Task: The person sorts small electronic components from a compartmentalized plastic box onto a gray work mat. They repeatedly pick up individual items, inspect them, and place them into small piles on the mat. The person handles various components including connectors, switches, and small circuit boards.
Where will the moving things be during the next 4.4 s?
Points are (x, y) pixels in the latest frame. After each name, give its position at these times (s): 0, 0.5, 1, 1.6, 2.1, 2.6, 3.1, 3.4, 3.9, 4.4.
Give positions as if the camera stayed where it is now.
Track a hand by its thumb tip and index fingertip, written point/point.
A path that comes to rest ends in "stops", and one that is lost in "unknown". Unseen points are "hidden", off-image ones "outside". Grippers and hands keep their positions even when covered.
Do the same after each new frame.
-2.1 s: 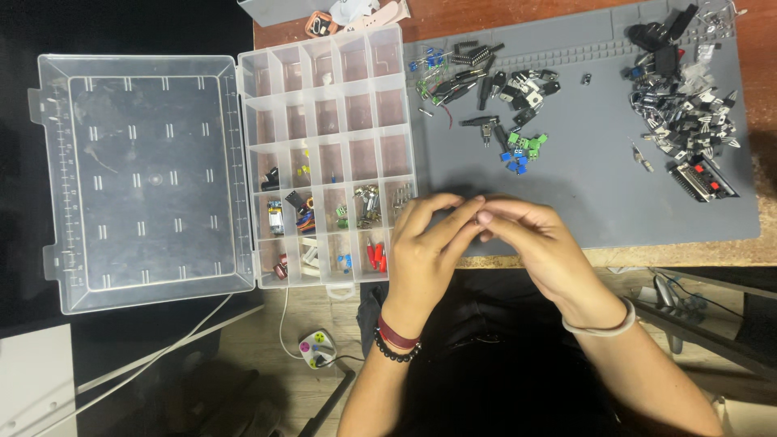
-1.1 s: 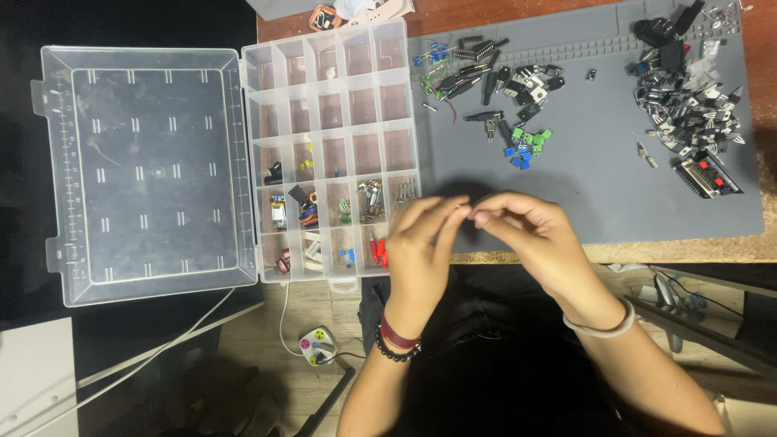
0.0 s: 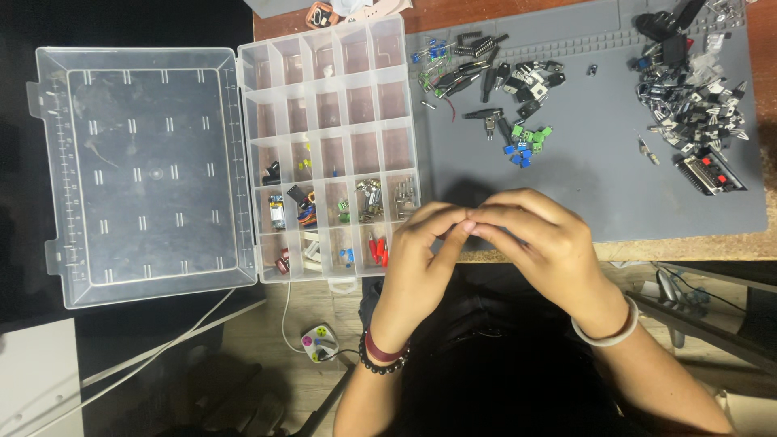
clear LED with wire leads: (470, 215) (491, 209) (476, 214) (486, 217) (474, 215) (459, 221) (468, 231) (479, 233) (480, 216) (407, 186)
left hand: (470, 223)/(481, 215) (483, 222)/(489, 205) (470, 212)/(480, 216) (482, 219)/(487, 217) (465, 219)/(471, 209) (452, 220)/(459, 211) (459, 227)/(471, 243) (473, 215)/(483, 261) (473, 220)/(476, 210) (392, 205)/(404, 198)
right hand: (475, 222)/(472, 217) (491, 209)/(487, 214) (482, 218)/(482, 207) (500, 211)/(491, 209) (481, 205)/(474, 226) (466, 213)/(462, 229) (472, 233)/(472, 237) (490, 225)/(485, 236) (491, 213)/(487, 234) (499, 214)/(504, 236)

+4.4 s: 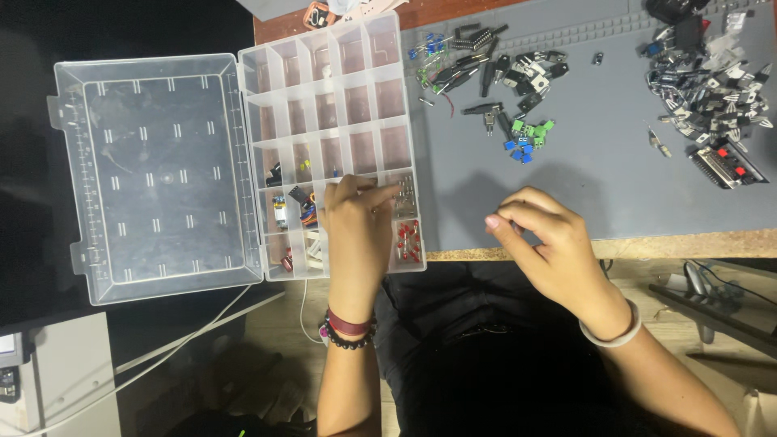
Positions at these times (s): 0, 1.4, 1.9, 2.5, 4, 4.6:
clear LED with wire leads: (426, 101) hidden (494, 205) (469, 222) (454, 210) (478, 195)
left hand: (388, 205)/(400, 198) (421, 113)/(425, 113) (493, 211)/(489, 201) (457, 220)/(461, 232) (440, 217)/(443, 208) (461, 226)/(457, 198)
right hand: (491, 214)/(497, 236) (535, 200)/(538, 222) (516, 197)/(492, 219) (464, 230)/(468, 207) (456, 216)/(450, 208) (485, 197)/(466, 190)

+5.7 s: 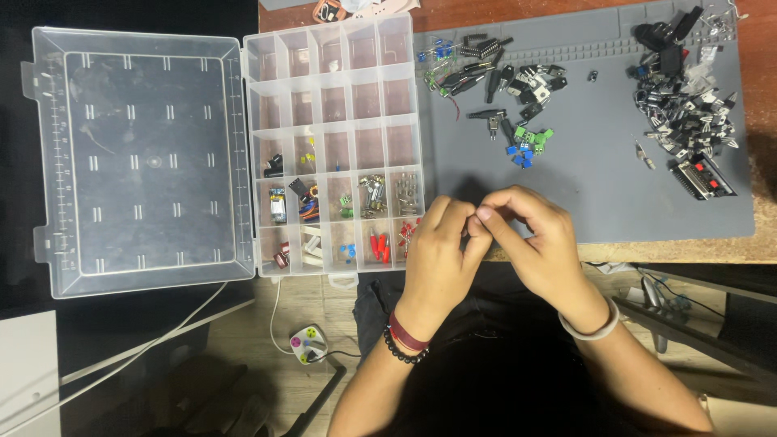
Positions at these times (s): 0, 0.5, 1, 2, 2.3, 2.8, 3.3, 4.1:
left hand: (476, 218)/(473, 222) (480, 215)/(480, 210) (474, 210)/(476, 207) (480, 214)/(482, 207) (473, 211)/(476, 200) (472, 211)/(476, 201) (471, 210)/(475, 202) (476, 218)/(478, 210)

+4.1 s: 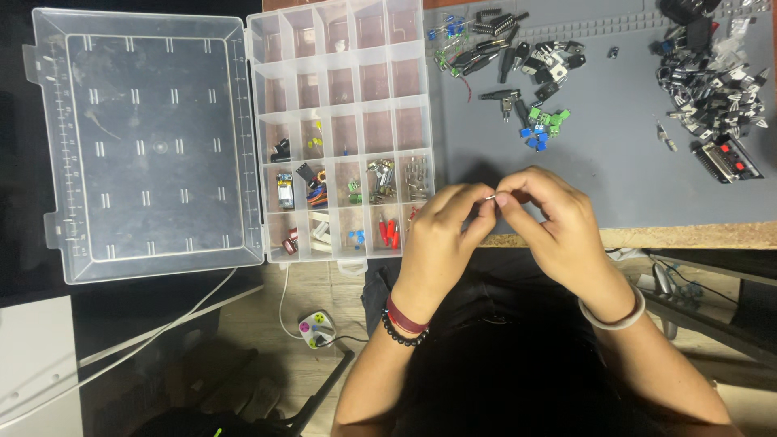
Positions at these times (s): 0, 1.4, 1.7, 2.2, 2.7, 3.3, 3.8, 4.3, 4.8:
clear LED with wire leads: (490, 197) (486, 213) (476, 217) (483, 202) (464, 191) (415, 164) hidden hidden hidden
left hand: (489, 201)/(491, 193) (478, 207)/(483, 239) (473, 207)/(479, 225) (477, 206)/(480, 209) (461, 195)/(466, 186) (407, 180)/(413, 164) (437, 115)/(428, 103) (427, 83)/(434, 75) (452, 88)/(438, 79)
right hand: (500, 193)/(496, 199) (492, 212)/(485, 207) (481, 220)/(474, 211) (490, 199)/(486, 211) (492, 190)/(483, 233) (522, 178)/(516, 218) (559, 166)/(548, 205) (584, 173)/(573, 210) (582, 172)/(573, 209)

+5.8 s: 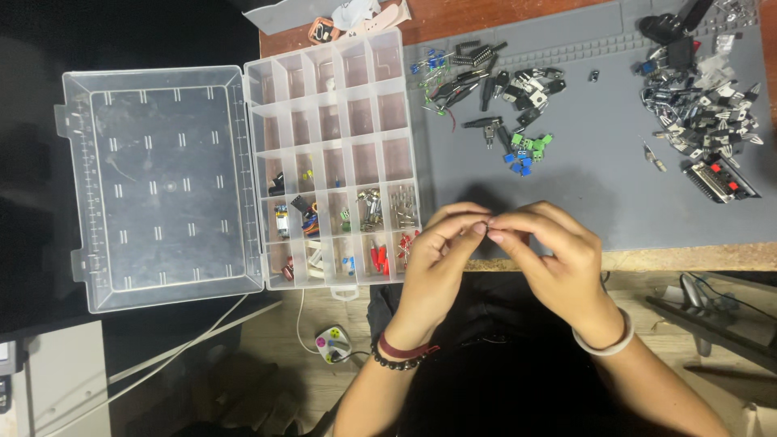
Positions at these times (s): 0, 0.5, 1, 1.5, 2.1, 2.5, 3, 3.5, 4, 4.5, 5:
clear LED with wire leads: (488, 227) (479, 230) (481, 230) (478, 237) (476, 238) (475, 243) (473, 237) (475, 232) (487, 226) (494, 224) (495, 227)
left hand: (485, 227)/(497, 222) (472, 233)/(473, 239) (479, 238)/(482, 231) (473, 242)/(485, 256) (470, 234)/(478, 256) (469, 239)/(471, 262) (470, 236)/(472, 260) (470, 229)/(475, 250) (479, 233)/(482, 220) (486, 240)/(493, 216) (489, 235)/(491, 224)
right hand: (492, 227)/(489, 219) (482, 228)/(482, 239) (486, 217)/(483, 248) (480, 229)/(489, 249) (479, 238)/(475, 238) (468, 244)/(468, 239) (477, 230)/(475, 253) (484, 232)/(473, 238) (484, 229)/(482, 212) (490, 222)/(495, 224) (504, 210)/(499, 241)

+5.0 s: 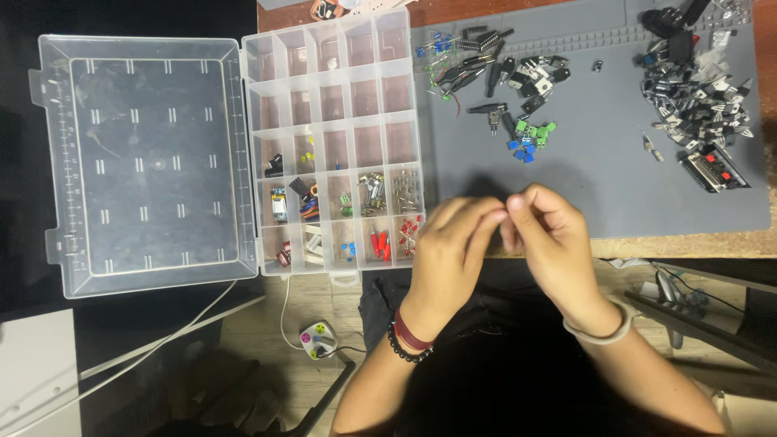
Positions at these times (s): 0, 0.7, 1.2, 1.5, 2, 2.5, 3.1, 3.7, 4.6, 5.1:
clear LED with wire leads: (506, 210) (508, 208) (495, 204) (489, 204) (505, 212) (492, 212) (501, 211) (403, 185) hidden hidden
clear LED with wire leads: hidden hidden hidden hidden hidden hidden hidden hidden (421, 84) (440, 98)
left hand: (502, 216)/(504, 206) (503, 214)/(504, 203) (491, 208)/(489, 209) (486, 200)/(480, 241) (512, 220)/(506, 196) (483, 212)/(483, 224) (499, 220)/(502, 201) (403, 188)/(393, 193) (414, 205)/(409, 209) (425, 211)/(422, 206)
right hand: (514, 194)/(507, 225) (520, 197)/(510, 228) (503, 208)/(498, 204) (492, 213)/(489, 201) (517, 194)/(507, 242) (502, 215)/(492, 212) (511, 198)/(501, 247) (499, 199)/(501, 248) (442, 95)/(437, 85) (457, 100)/(454, 98)

